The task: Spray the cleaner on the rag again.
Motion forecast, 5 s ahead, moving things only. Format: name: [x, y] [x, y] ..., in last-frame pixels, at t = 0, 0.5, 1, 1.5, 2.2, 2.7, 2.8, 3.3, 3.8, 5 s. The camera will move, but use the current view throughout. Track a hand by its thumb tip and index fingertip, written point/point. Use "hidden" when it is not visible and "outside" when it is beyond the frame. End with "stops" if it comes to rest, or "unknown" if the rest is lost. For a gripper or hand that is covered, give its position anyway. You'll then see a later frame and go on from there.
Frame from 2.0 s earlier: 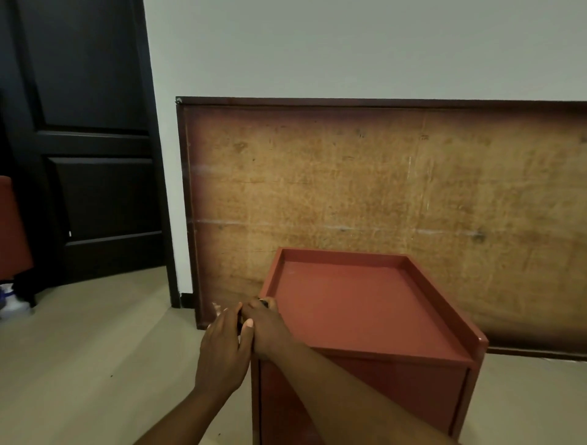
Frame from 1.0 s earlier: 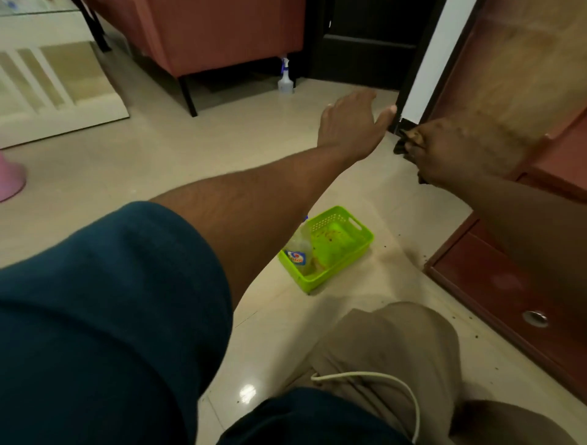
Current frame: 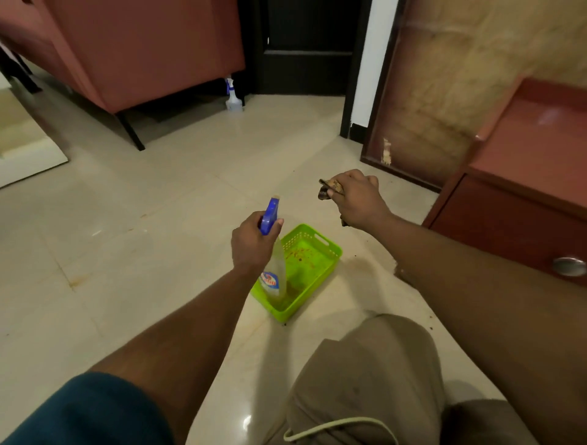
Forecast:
dark patterned rag: [330, 190] [522, 67] outside outside outside outside outside outside outside [354, 83]
clear spray bottle with blue trigger head: [273, 261] [394, 179] outside outside outside outside outside outside outside [273, 222]
left hand: [277, 218]/[271, 225] [458, 75]/[458, 84] outside outside outside outside outside outside outside [285, 178]/[274, 174]
right hand: [329, 189]/[328, 186] [553, 57]/[550, 51] outside unknown

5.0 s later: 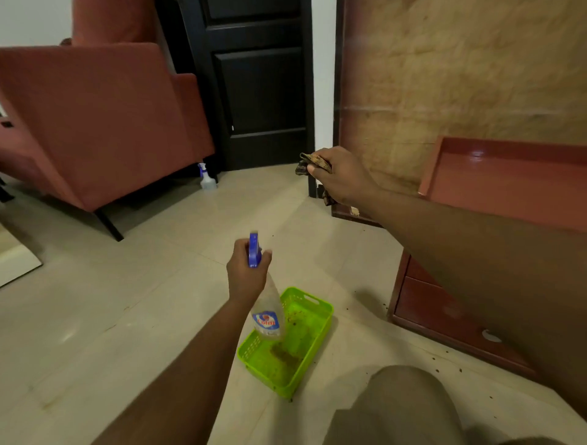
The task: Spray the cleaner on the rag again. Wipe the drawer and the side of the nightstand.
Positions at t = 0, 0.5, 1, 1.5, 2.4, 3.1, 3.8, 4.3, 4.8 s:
dark patterned rag: [314, 169] [347, 185] [431, 158] [572, 263] [496, 274] [506, 284] [484, 330] [478, 324] [477, 330]
clear spray bottle with blue trigger head: [265, 298] [276, 344] [278, 335] stops
left hand: [268, 252]/[258, 249] [285, 318]/[262, 299] [245, 336]/[246, 278] [453, 164]/[419, 170] [466, 178]/[432, 170] [465, 178]/[432, 170] [472, 179]/[437, 171] [477, 180]/[437, 172] [480, 179]/[438, 174]
right hand: [309, 166]/[306, 168] [347, 181]/[343, 181] [429, 158]/[424, 162] [575, 260]/[576, 254] [526, 271]/[508, 275] [532, 286]/[506, 276] [486, 316]/[480, 326] [494, 322]/[481, 319] [501, 328]/[477, 323]

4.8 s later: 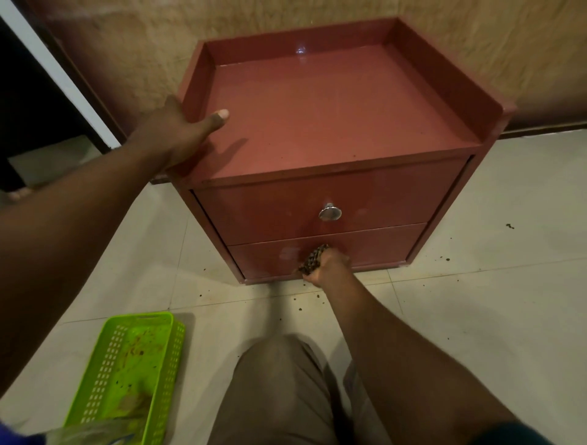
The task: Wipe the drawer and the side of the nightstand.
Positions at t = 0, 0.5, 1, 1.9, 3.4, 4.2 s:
dark patterned rag: [315, 260] [323, 267] [359, 206] outside outside [117, 393]
left hand: [227, 104]/[195, 104] [226, 103]/[194, 99] [222, 101]/[176, 81] outside [28, 375]/outside [10, 381]/outside
right hand: [331, 248]/[313, 253] [328, 249]/[314, 256] [370, 174]/[380, 185] outside outside [94, 376]/[86, 335]

